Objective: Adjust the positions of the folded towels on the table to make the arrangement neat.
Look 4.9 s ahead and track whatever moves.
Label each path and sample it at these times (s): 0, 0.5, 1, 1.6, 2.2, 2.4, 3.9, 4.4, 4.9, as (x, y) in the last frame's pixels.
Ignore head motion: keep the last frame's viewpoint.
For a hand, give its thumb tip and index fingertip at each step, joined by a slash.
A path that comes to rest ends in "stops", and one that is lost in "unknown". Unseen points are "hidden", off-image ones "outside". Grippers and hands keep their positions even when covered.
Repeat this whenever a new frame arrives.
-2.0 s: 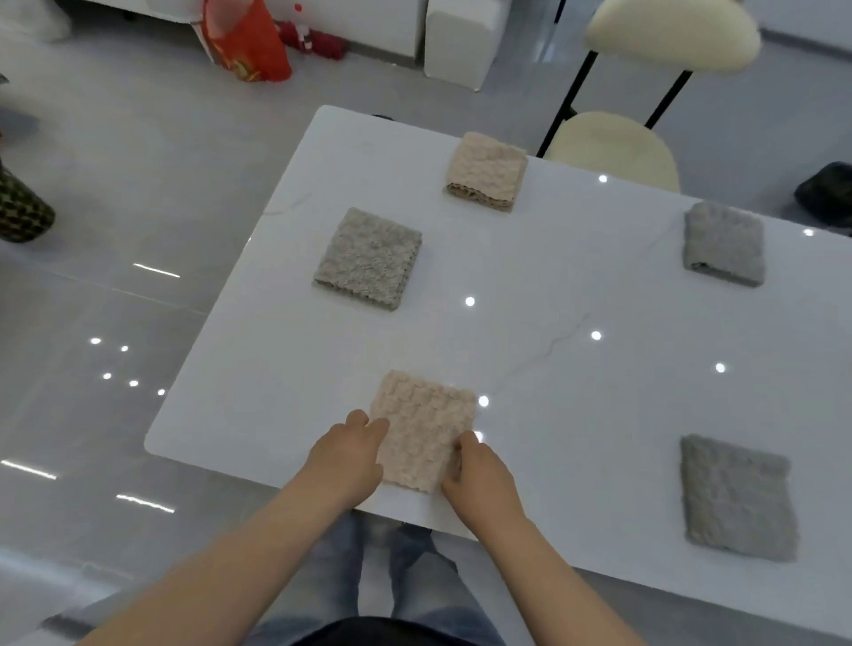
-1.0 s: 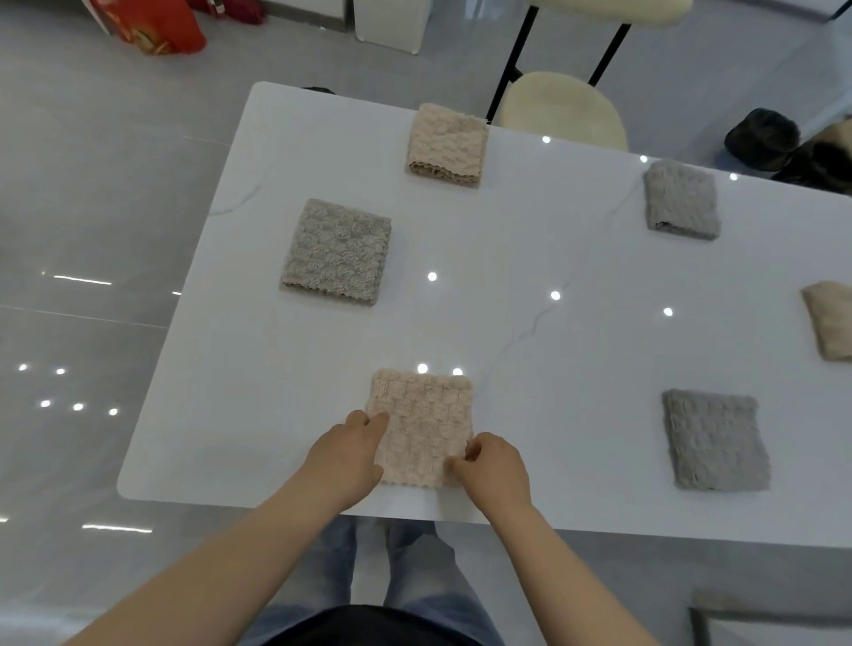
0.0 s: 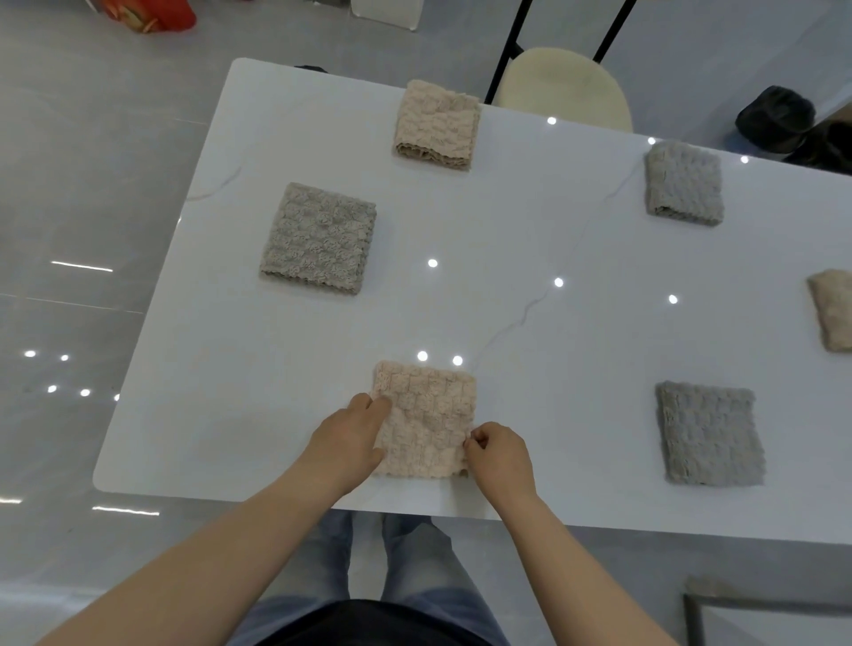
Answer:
folded beige towel: (423, 420) (453, 410) (454, 408) (445, 405) (432, 406) (429, 405) (417, 404) (414, 413) (415, 413)
left hand: (388, 440)/(392, 393) (421, 434)/(423, 384) (423, 428)/(423, 358) (414, 423)/(411, 355) (399, 424)/(396, 356) (394, 425)/(391, 357) (381, 430)/(375, 365) (383, 440)/(376, 379) (383, 439)/(376, 377)
right hand: (475, 441)/(471, 454) (508, 428)/(502, 436) (503, 420)/(498, 419) (495, 414)/(489, 417) (479, 413)/(475, 416) (474, 414)/(471, 418) (465, 417)/(463, 428) (464, 426)/(461, 443) (465, 425)/(461, 440)

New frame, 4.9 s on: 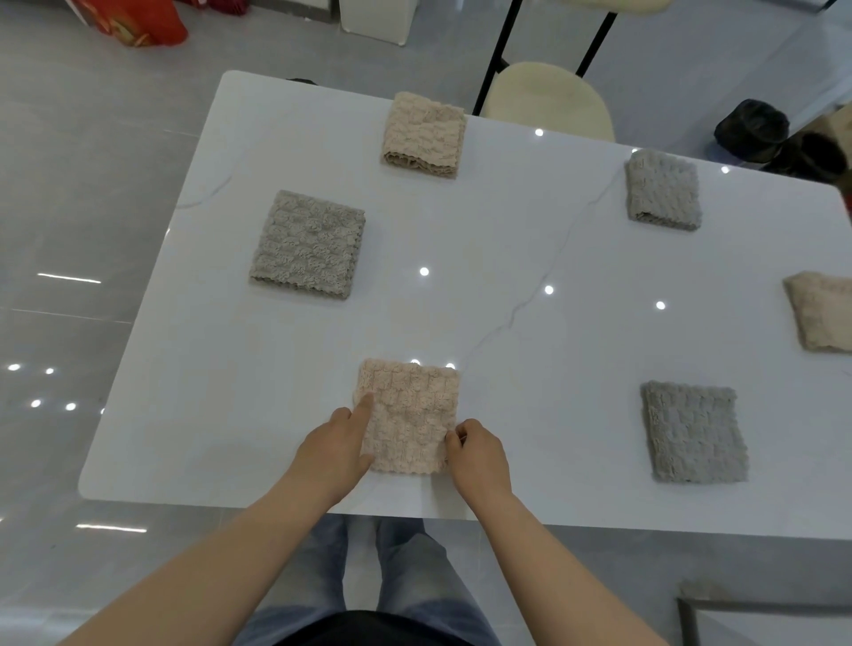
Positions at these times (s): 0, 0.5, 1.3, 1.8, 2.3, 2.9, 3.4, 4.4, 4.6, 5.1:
left hand: (375, 442)/(368, 380) (376, 436)/(367, 377) (394, 446)/(385, 417) (228, 491)/(227, 462) (36, 527)/(51, 495) (10, 375)/(27, 362) outside (188, 174)/(214, 171) (225, 183)/(251, 184) (252, 176)/(294, 188)
right hand: (456, 427)/(453, 442) (455, 421)/(452, 437) (464, 417)/(458, 415) (323, 473)/(313, 460) (152, 499)/(156, 479) (126, 364)/(136, 355) (64, 316)/(91, 314) (228, 246)/(240, 252) (240, 260)/(256, 267) (227, 245)/(271, 258)

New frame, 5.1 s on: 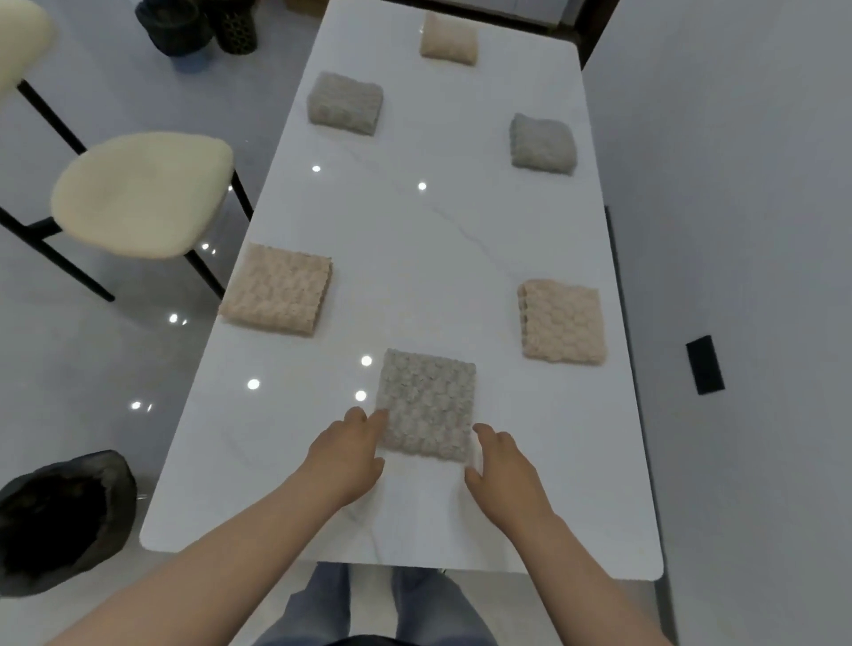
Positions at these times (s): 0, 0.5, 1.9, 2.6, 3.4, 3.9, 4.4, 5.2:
folded gray towel: (426, 404) (425, 403) (440, 461) (446, 469) (435, 469) stops
left hand: (379, 449)/(383, 409) (389, 441)/(391, 400) (406, 509)/(409, 465) (412, 517)/(414, 470) (395, 515)/(402, 470) (387, 514)/(395, 467) (396, 515)/(400, 468) (395, 507)/(401, 473)
right hand: (470, 459)/(473, 418) (455, 447)/(456, 404) (477, 506)/(474, 463) (483, 515)/(481, 471) (467, 513)/(466, 470) (462, 510)/(460, 467) stops

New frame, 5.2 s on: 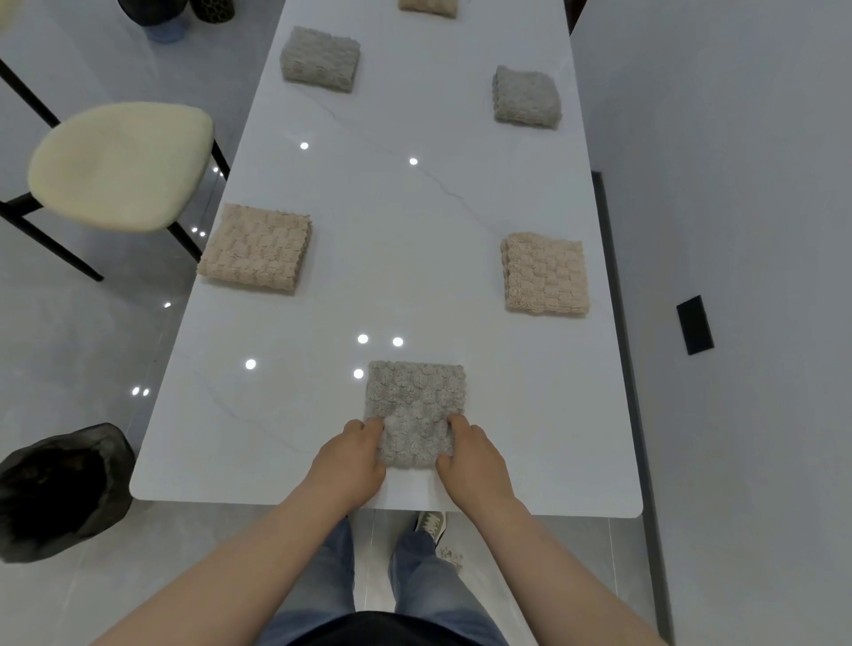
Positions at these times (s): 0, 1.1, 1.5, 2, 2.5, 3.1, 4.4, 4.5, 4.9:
left hand: (378, 452)/(384, 421) (283, 522)/(269, 482) (22, 642)/(21, 581) outside outside (56, 225)/(88, 214) (205, 201)/(228, 213) (204, 202)/(225, 214) (208, 213)/(226, 220)
right hand: (446, 447)/(445, 413) (342, 481)/(335, 467) (137, 571)/(134, 546) (23, 468)/(34, 452) (21, 337)/(34, 328) (119, 270)/(140, 268) (208, 247)/(266, 248) (210, 252)/(267, 251) (214, 254)/(271, 252)

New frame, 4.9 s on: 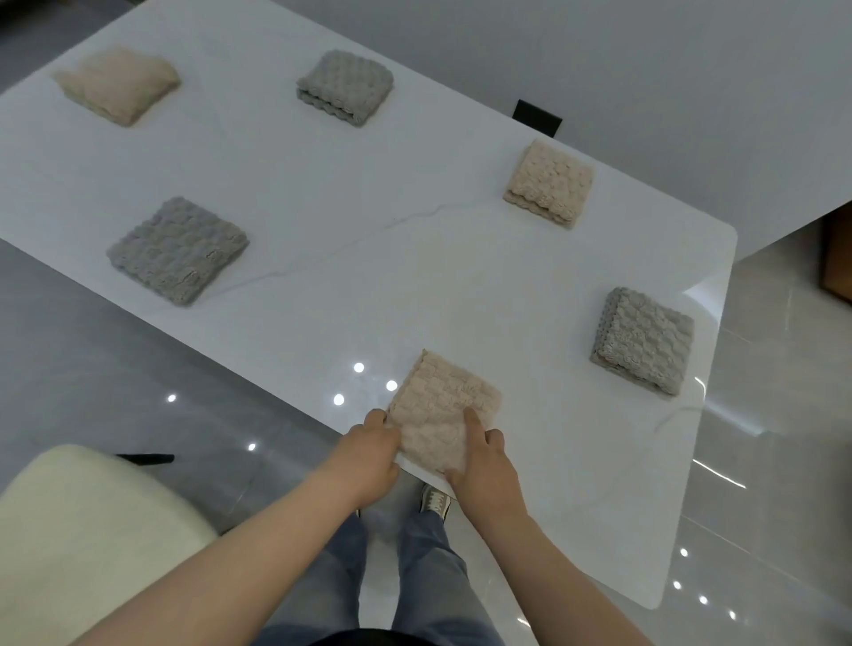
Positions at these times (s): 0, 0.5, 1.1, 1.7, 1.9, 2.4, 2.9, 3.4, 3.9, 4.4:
folded beige towel: (442, 410) (447, 399) (445, 390) (447, 378) (448, 373) (445, 374) (443, 369) (439, 372) stops
left hand: (391, 455)/(392, 441) (400, 427)/(401, 424) (400, 423)/(400, 391) (420, 411)/(421, 379) (421, 404)/(419, 371) (426, 414)/(417, 373) (408, 412)/(406, 374) (402, 415)/(398, 375) (401, 423)/(399, 400) (398, 423)/(395, 407)
right hand: (449, 463)/(470, 402) (456, 443)/(473, 384) (453, 434)/(479, 375) (459, 409)/(482, 360) (458, 403)/(482, 356) (455, 403)/(480, 355) (453, 398)/(477, 352) (446, 403)/(470, 353) (447, 415)/(466, 362) (455, 416)/(473, 362)

